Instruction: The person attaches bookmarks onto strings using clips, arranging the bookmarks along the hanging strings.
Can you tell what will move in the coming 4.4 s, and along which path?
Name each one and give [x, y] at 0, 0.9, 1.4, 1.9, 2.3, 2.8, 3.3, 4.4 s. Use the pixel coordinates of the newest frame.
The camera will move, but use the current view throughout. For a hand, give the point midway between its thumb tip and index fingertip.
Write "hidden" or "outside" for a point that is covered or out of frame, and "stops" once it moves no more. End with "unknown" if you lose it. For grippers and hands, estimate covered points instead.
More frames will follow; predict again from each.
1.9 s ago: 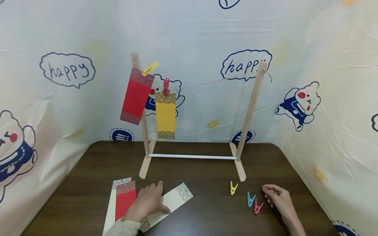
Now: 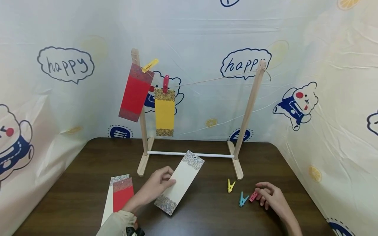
white bookmark with patterned ends: [180, 183] [179, 172] [178, 165] [177, 159] [178, 156] [179, 150] [185, 142] [189, 128]
red clip: [254, 196] [254, 178] [251, 168] [252, 158] [250, 153] [244, 139] [232, 121] [213, 100]
left hand: [169, 181] [168, 172] [167, 164] [166, 159] [167, 156] [168, 150] [173, 142] [178, 129]
right hand: [251, 188] [253, 174] [248, 166] [245, 156] [244, 154] [240, 141] [229, 120] [209, 97]

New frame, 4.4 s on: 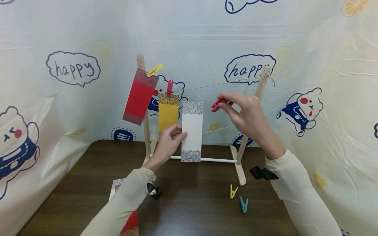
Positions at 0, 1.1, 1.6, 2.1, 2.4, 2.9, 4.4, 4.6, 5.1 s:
white bookmark with patterned ends: [193, 132] [194, 121] stops
red clip: [217, 105] [198, 81] [196, 87] [196, 91] stops
left hand: [181, 133] [183, 122] [183, 120] [184, 122] [182, 125] [178, 137] [156, 172] [151, 180] [129, 191]
right hand: [213, 102] [191, 75] [189, 80] [188, 82] [188, 85] [198, 90] [233, 150] [235, 161] [242, 177]

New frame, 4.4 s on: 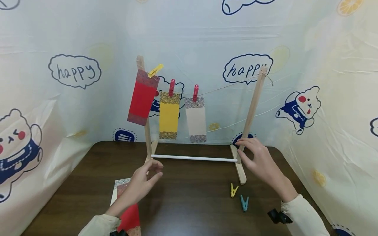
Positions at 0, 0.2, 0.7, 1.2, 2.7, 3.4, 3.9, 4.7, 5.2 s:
red bookmark with patterned ends: [130, 215] [130, 215] [130, 215] [126, 212] [126, 210] [135, 213] [138, 209] [148, 188] [164, 175]
blue clip: [245, 204] [245, 204] [245, 204] [244, 203] [249, 206] [249, 206] [250, 205] [252, 185] [258, 172]
white bookmark with patterned ends: [114, 196] [114, 196] [114, 196] [110, 225] [140, 186] [152, 186] [160, 187] [150, 197] [150, 197]
left hand: [157, 171] [152, 179] [131, 190] [114, 197] [124, 192] [136, 197] [140, 194] [148, 172] [158, 163]
right hand: [232, 148] [234, 159] [241, 175] [239, 197] [243, 205] [243, 206] [242, 204] [245, 186] [250, 170]

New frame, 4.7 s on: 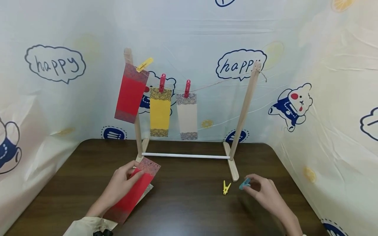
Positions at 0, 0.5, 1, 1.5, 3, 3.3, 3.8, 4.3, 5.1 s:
red bookmark with patterned ends: [135, 191] [150, 179] [174, 175] [184, 167] [208, 139] [211, 136] [215, 127] [217, 118] [218, 116]
blue clip: [245, 184] [250, 171] [256, 154] [256, 150] [239, 107] [237, 99] [228, 88] [217, 78] [214, 83]
left hand: [138, 172] [148, 162] [170, 159] [179, 153] [199, 124] [202, 121] [205, 113] [205, 103] [206, 100]
right hand: [238, 184] [243, 168] [250, 153] [249, 147] [235, 106] [233, 98] [223, 84] [210, 74] [205, 79]

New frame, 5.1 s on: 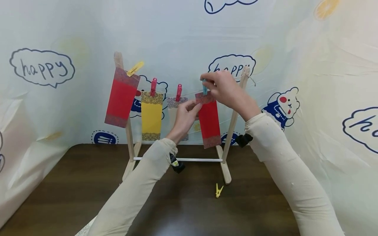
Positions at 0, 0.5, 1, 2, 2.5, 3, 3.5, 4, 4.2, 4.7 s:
white bookmark with patterned ends: [84, 230] [84, 230] [84, 230] [84, 230] [84, 230] [84, 230] [84, 230] [84, 230] [113, 216] [112, 215]
left hand: [197, 104] [196, 104] [196, 107] [180, 144] [169, 151] [160, 153] [142, 177] [121, 194] [117, 196] [110, 201]
right hand: [196, 83] [195, 83] [197, 85] [212, 112] [218, 132] [220, 148] [218, 175] [216, 187] [214, 190] [215, 190]

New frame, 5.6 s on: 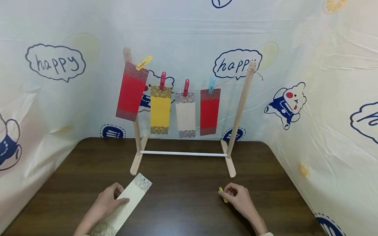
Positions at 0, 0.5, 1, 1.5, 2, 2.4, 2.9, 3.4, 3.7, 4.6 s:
white bookmark with patterned ends: [123, 207] [123, 199] [132, 192] [136, 191] [145, 188] [145, 187] [147, 184] [154, 181] [159, 177] [178, 165]
yellow clip: [223, 195] [225, 193] [227, 192] [228, 190] [232, 184] [238, 178] [246, 171] [249, 163] [250, 158] [254, 144]
left hand: [120, 198] [118, 187] [120, 185] [124, 186] [132, 184] [132, 183] [134, 180] [141, 176] [146, 173] [165, 163]
right hand: [217, 193] [217, 188] [220, 187] [221, 185] [226, 180] [232, 175] [240, 164] [244, 160] [245, 156] [249, 146]

